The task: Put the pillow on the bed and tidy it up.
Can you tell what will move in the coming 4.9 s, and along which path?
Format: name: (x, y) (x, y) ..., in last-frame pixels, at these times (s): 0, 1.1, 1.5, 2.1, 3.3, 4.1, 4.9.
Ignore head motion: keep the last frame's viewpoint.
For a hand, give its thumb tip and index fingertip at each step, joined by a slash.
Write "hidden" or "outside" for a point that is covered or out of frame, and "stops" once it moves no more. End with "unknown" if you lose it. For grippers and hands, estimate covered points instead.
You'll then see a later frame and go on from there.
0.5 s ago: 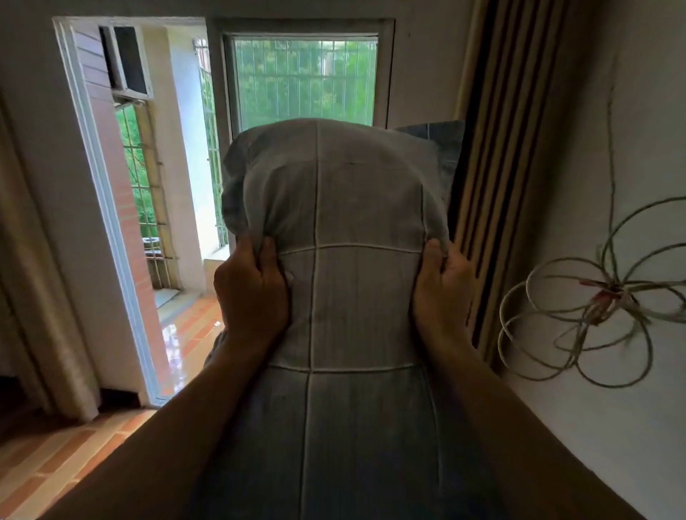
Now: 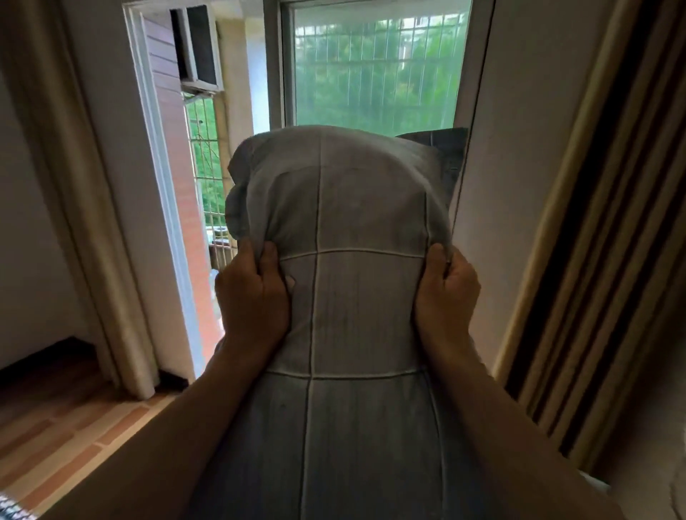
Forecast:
gray-blue checked pillow: (352, 354) (213, 251) (164, 243) (86, 232) outside outside outside
left hand: (266, 241)/(271, 264) (142, 207)/(148, 222) (90, 203)/(102, 216) (9, 200)/(15, 216) outside outside outside
right hand: (440, 243)/(424, 268) (235, 194)/(234, 208) (179, 193)/(181, 207) (80, 188)/(90, 199) outside outside outside

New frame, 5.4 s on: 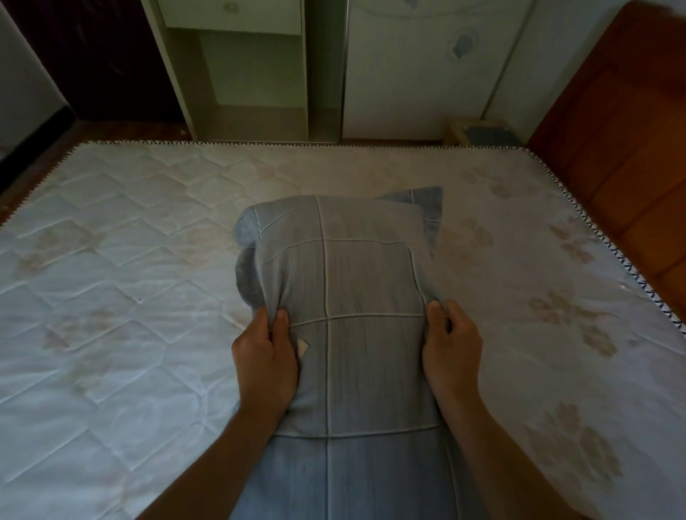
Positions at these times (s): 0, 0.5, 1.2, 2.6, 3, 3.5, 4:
gray-blue checked pillow: (361, 407) (367, 375) (360, 363) (354, 360) (356, 364) (360, 363) (365, 365)
left hand: (277, 312)/(280, 338) (310, 309)/(311, 325) (345, 274)/(330, 255) (350, 269)/(337, 248) (311, 286)/(289, 275) (318, 304)/(287, 301) (325, 295)/(297, 286)
right hand: (438, 303)/(444, 333) (419, 307)/(420, 327) (367, 280)/(390, 255) (358, 273)/(373, 252) (391, 293)/(417, 286) (388, 299)/(415, 291) (398, 309)/(422, 306)

